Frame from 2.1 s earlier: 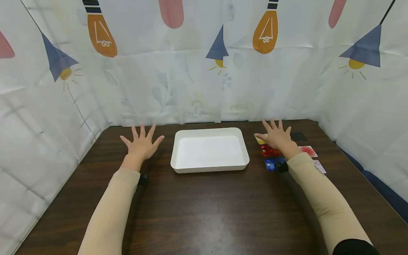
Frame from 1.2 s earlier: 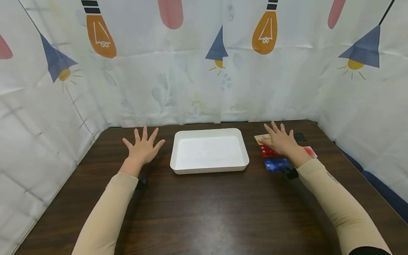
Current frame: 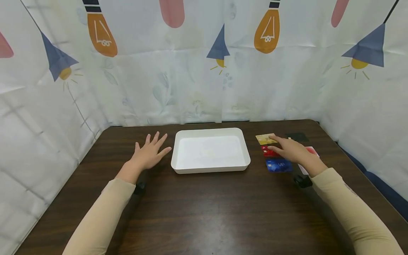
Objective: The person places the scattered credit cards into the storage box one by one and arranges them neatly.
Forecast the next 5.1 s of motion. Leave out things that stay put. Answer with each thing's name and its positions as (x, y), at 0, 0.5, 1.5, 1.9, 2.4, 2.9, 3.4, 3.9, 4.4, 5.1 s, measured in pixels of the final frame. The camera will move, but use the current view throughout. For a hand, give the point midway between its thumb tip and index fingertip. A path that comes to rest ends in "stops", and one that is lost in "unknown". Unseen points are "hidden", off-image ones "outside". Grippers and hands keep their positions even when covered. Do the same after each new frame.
left hand: (161, 141) (164, 145) (170, 158) unknown
right hand: (264, 143) (268, 145) (274, 150) (277, 152) (277, 151) (277, 152) (278, 151) (278, 150) (279, 148) (282, 143)

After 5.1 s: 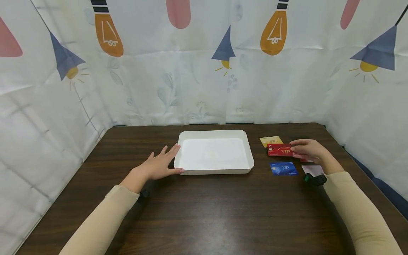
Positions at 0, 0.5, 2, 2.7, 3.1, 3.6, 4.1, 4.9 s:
red VIP card: (280, 150) (279, 144) (248, 136) (226, 139) (219, 140) (211, 144) (203, 144) (199, 142)
right hand: (287, 146) (285, 141) (254, 134) (233, 137) (225, 137) (216, 140) (207, 141) (203, 138)

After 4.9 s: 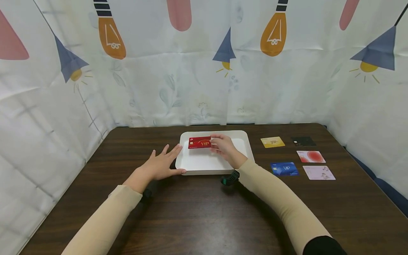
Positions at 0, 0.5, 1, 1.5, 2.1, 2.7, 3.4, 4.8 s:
right hand: (204, 138) (201, 138) (200, 138) (201, 138) (198, 143) (197, 144) (195, 145) (201, 141)

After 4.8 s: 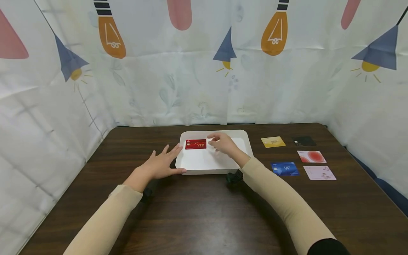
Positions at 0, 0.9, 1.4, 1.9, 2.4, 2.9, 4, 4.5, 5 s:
right hand: (201, 141) (212, 146) (227, 150) (248, 151) (269, 159) (279, 162) (288, 170) stops

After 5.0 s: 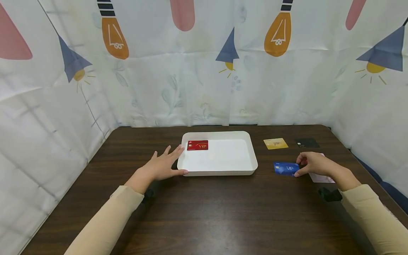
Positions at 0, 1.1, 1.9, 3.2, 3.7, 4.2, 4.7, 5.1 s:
blue VIP card: (287, 169) (287, 166) (285, 157) (263, 142) (251, 143) (240, 144) (228, 145) (221, 144)
right hand: (293, 172) (294, 164) (293, 155) (272, 140) (258, 141) (246, 141) (234, 142) (226, 141)

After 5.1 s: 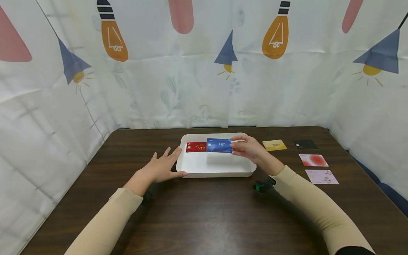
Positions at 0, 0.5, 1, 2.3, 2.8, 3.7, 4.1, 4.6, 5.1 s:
blue VIP card: (219, 145) (208, 147) (201, 151) (197, 156) stops
right hand: (225, 143) (213, 145) (205, 149) (199, 151) (196, 154) (196, 159) stops

